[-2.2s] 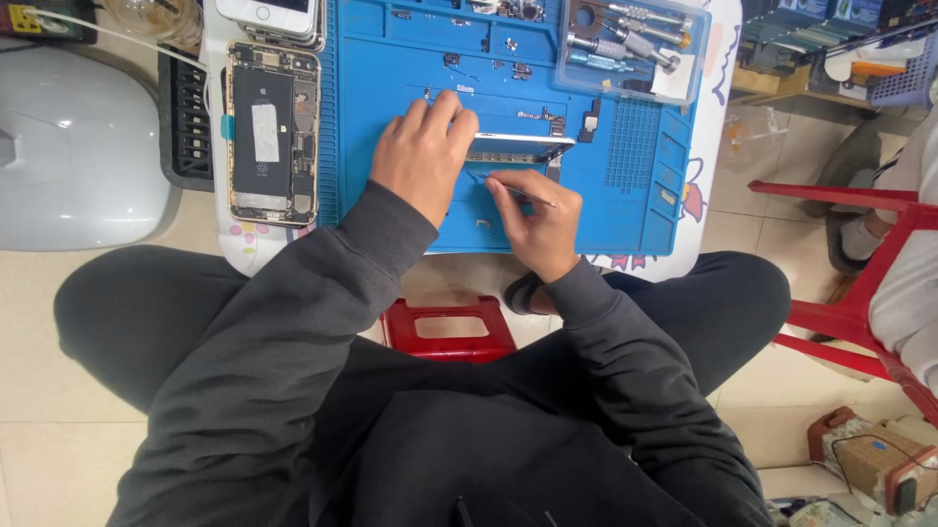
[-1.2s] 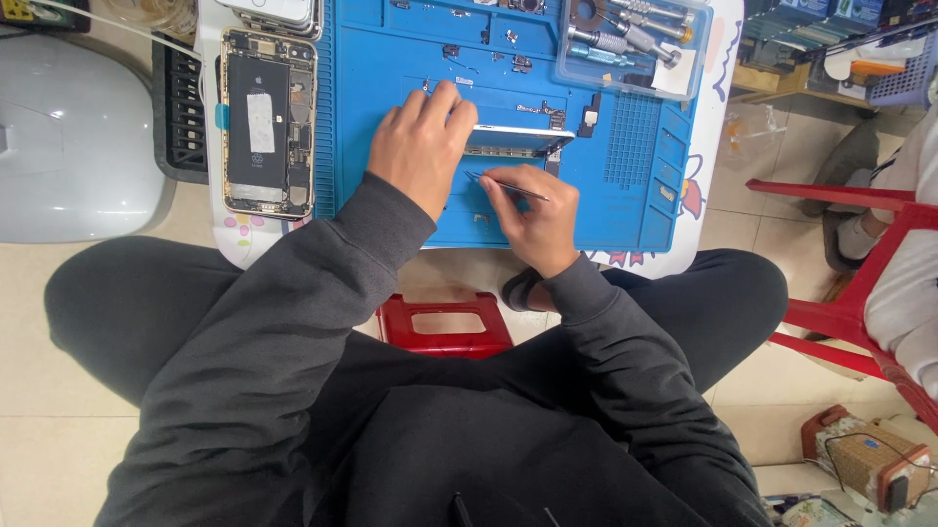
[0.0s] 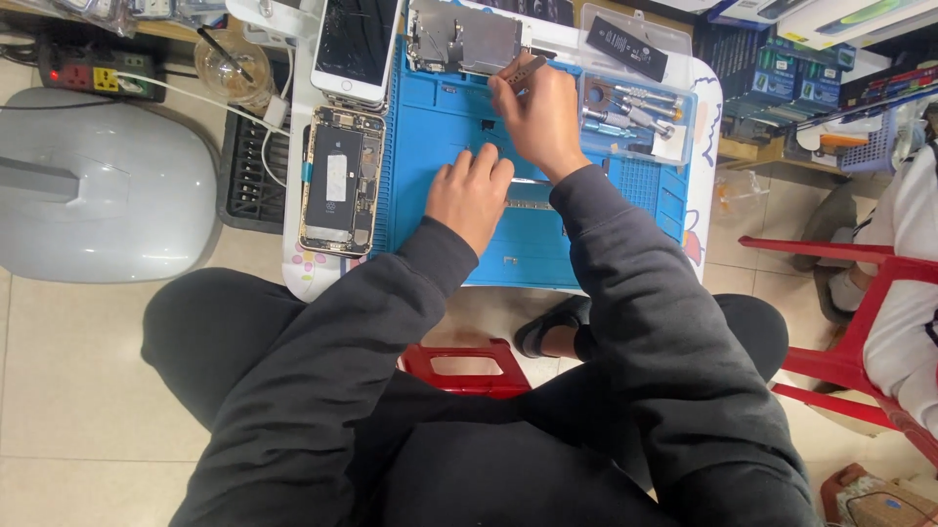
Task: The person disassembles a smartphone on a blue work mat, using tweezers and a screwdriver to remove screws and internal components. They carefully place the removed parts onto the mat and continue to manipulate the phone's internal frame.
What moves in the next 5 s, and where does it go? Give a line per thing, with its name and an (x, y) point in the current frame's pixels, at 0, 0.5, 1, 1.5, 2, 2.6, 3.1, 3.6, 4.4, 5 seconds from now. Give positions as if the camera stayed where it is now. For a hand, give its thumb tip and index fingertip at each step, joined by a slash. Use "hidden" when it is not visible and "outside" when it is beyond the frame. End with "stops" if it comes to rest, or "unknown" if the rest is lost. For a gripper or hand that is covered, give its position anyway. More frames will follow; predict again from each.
left hand: (495, 192)/(497, 179) (487, 184)/(495, 178) (488, 186)/(496, 180) (489, 184)/(497, 179) (484, 177)/(496, 180) stops

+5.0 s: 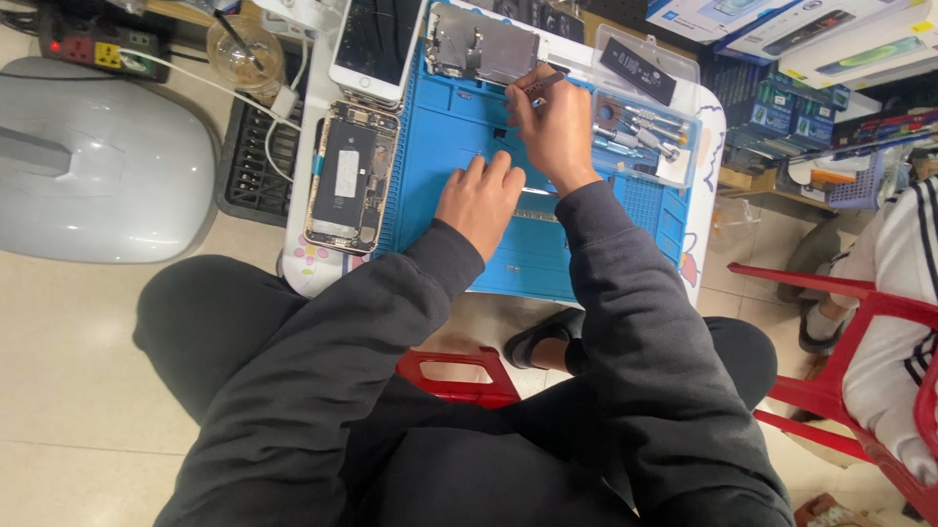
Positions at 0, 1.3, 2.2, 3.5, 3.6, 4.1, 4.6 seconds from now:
metal tweezers: (536, 88) (562, 93) (547, 95) stops
right hand: (512, 87)/(514, 99) (539, 88)/(541, 103) (525, 96)/(529, 110) (528, 99)/(530, 112) (529, 98)/(529, 112) (528, 100)/(528, 122) (528, 99)/(530, 114)

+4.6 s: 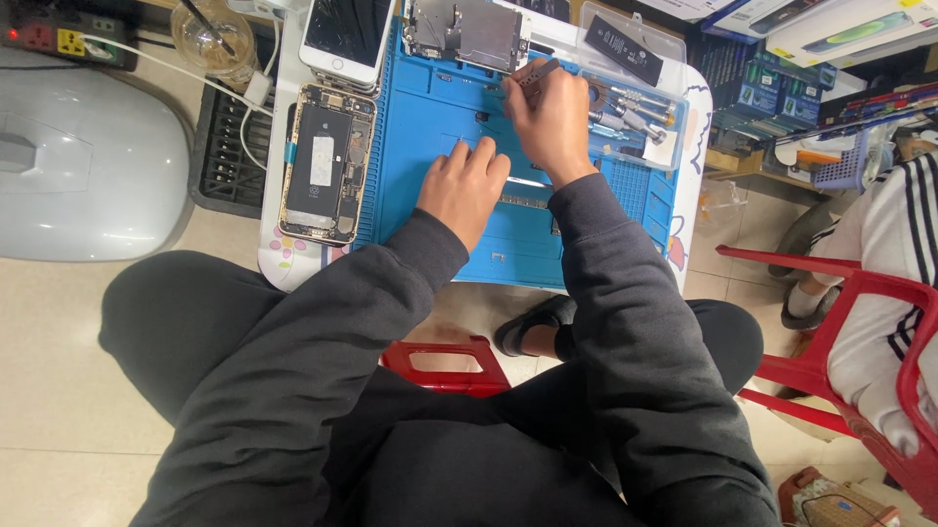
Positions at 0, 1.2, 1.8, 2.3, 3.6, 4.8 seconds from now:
metal tweezers: (533, 76) (536, 76) (534, 75) (512, 76) (660, 208) (563, 221)
left hand: (471, 176)/(488, 179) (470, 176)/(487, 179) (471, 174)/(487, 179) (472, 172)/(488, 178) (487, 192)/(491, 172) (488, 196)/(487, 185)
right hand: (510, 80)/(512, 96) (511, 79)/(514, 95) (509, 74)/(508, 98) (488, 75)/(489, 97) (623, 189)/(625, 186) (560, 218)/(556, 215)

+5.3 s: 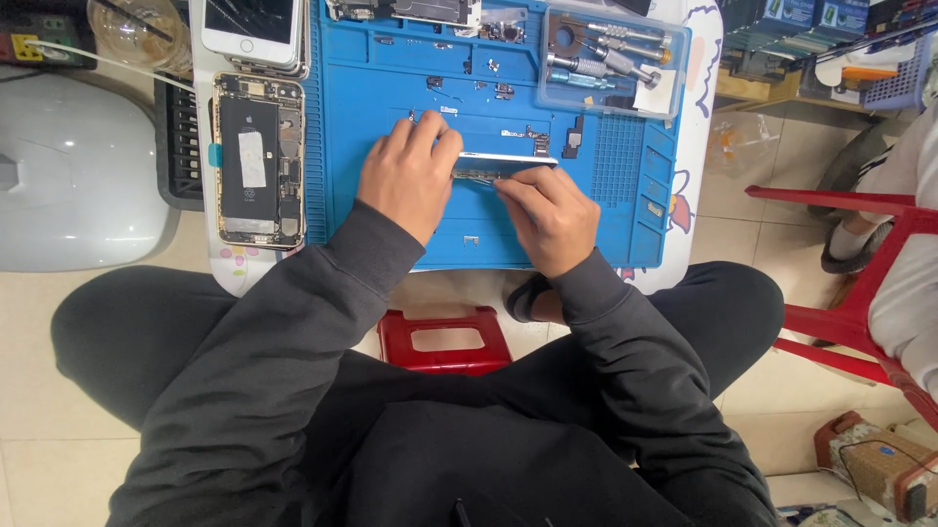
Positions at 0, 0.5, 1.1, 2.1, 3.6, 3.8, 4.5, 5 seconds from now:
metal tweezers: (501, 183) (497, 182) (499, 194) (495, 203) (472, 53) (476, 51) (682, 146) (637, 141)
left hand: (442, 166)/(445, 155) (440, 158)/(447, 153) (436, 161)/(446, 153) (421, 152)/(444, 151) (427, 151)/(445, 157) (426, 150)/(445, 158) (447, 159)/(445, 147) (448, 170)/(444, 163)
right hand: (505, 185)/(499, 187) (505, 185)/(499, 186) (503, 192)/(497, 194) (498, 197)/(495, 201) (477, 53)/(466, 51) (480, 51)/(469, 52) (673, 141)/(679, 124) (626, 154)/(647, 133)

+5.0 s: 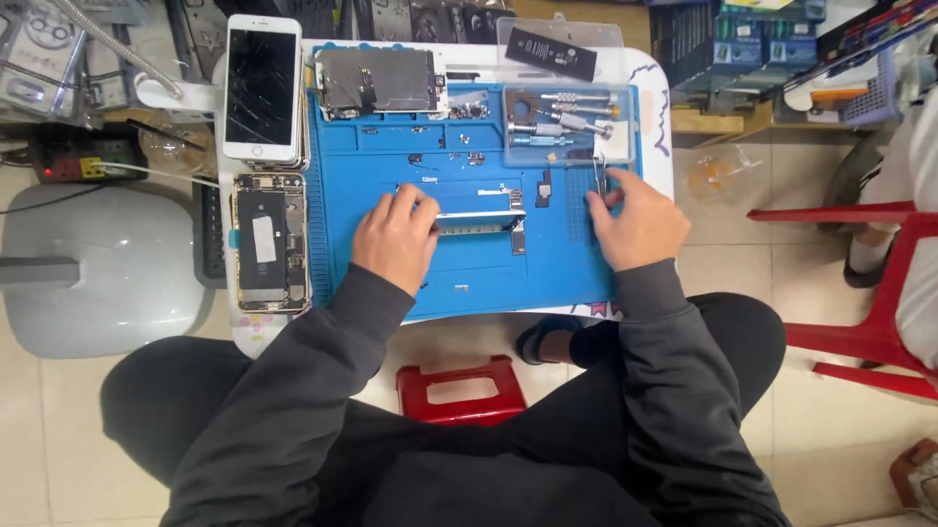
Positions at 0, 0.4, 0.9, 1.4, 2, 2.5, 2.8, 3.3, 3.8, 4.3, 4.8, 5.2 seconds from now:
silver phone rear housing: (462, 222) (462, 223) (465, 208) (448, 177) (444, 218) (433, 218) (438, 222) (408, 227) (396, 230) stops
thick silver precision screwdriver: (582, 124) (582, 124) (582, 124) (582, 124) (580, 120) (586, 100) (564, 158) (405, 243) (395, 230) stops
left hand: (433, 229)/(426, 223) (420, 231)/(428, 225) (433, 219)/(387, 162) (411, 199)/(418, 186) (430, 213)/(439, 199) (405, 239)/(411, 180) (397, 233)/(415, 198) (380, 246)/(401, 209) (380, 240)/(398, 206) (380, 236)/(396, 208) (380, 237)/(396, 205) (381, 235)/(399, 200)
right hand: (594, 197)/(609, 177) (516, 231)/(515, 210) (534, 224)/(527, 217) (517, 219)/(516, 203) (592, 126)/(592, 116) (604, 106)/(603, 103) (587, 144)/(586, 144) (407, 235)/(407, 235) (393, 228)/(395, 224) (389, 224)/(397, 224) stops

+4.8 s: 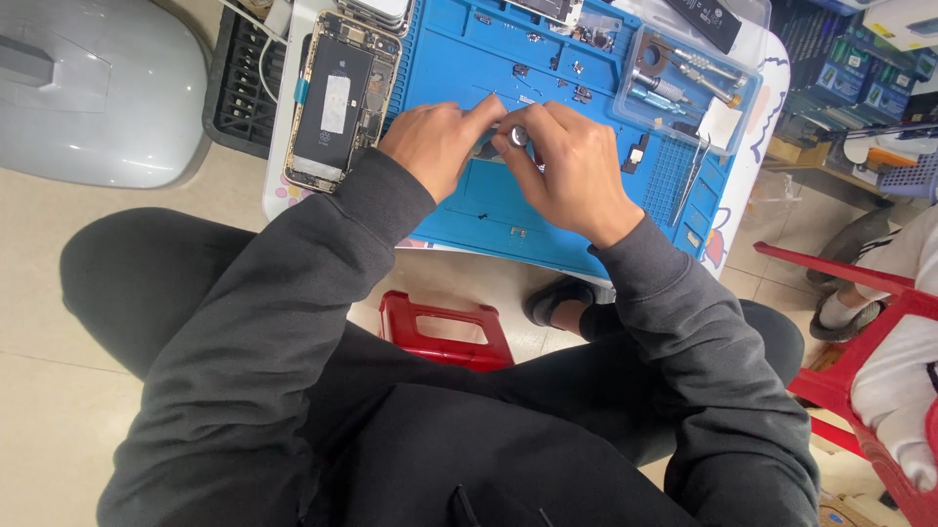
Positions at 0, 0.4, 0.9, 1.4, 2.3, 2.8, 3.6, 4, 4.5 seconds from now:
left hand: (456, 149)/(491, 119) (458, 147)/(495, 114) (457, 148)/(492, 118) (458, 149)/(495, 112) (459, 145)/(504, 94) (459, 139)/(496, 102) (461, 145)/(505, 104) (475, 149)/(509, 115) (477, 146)/(505, 119)
right hand: (503, 135)/(510, 140) (503, 134)/(510, 136) (503, 135)/(509, 137) (502, 133)/(509, 135) (510, 121)/(501, 120) (500, 124)/(507, 127) (513, 123)/(504, 118) (517, 128)/(508, 119) (513, 131)/(514, 133)

